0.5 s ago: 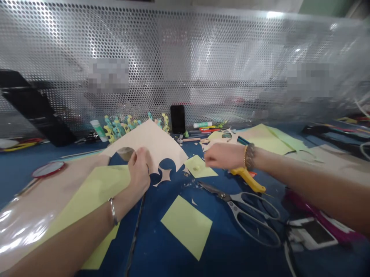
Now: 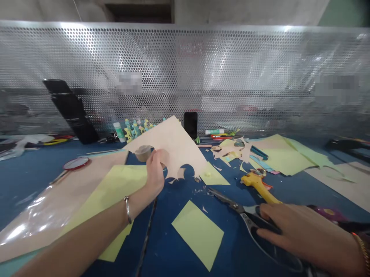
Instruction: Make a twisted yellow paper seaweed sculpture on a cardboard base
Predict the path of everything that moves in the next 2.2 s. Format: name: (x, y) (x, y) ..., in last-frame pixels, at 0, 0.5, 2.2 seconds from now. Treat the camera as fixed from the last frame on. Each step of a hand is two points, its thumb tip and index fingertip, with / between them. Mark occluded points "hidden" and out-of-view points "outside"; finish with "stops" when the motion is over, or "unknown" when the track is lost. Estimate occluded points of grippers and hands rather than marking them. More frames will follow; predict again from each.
peach paper sheet with round cutouts: (171, 146) (157, 124) (194, 177)
large gray scissors: (249, 217) (263, 156) (242, 159)
left hand: (161, 152)/(163, 155) (160, 136)/(153, 139) (185, 159)/(179, 119)
right hand: (260, 228)/(271, 231) (244, 168)/(244, 170) (222, 175)/(230, 173)

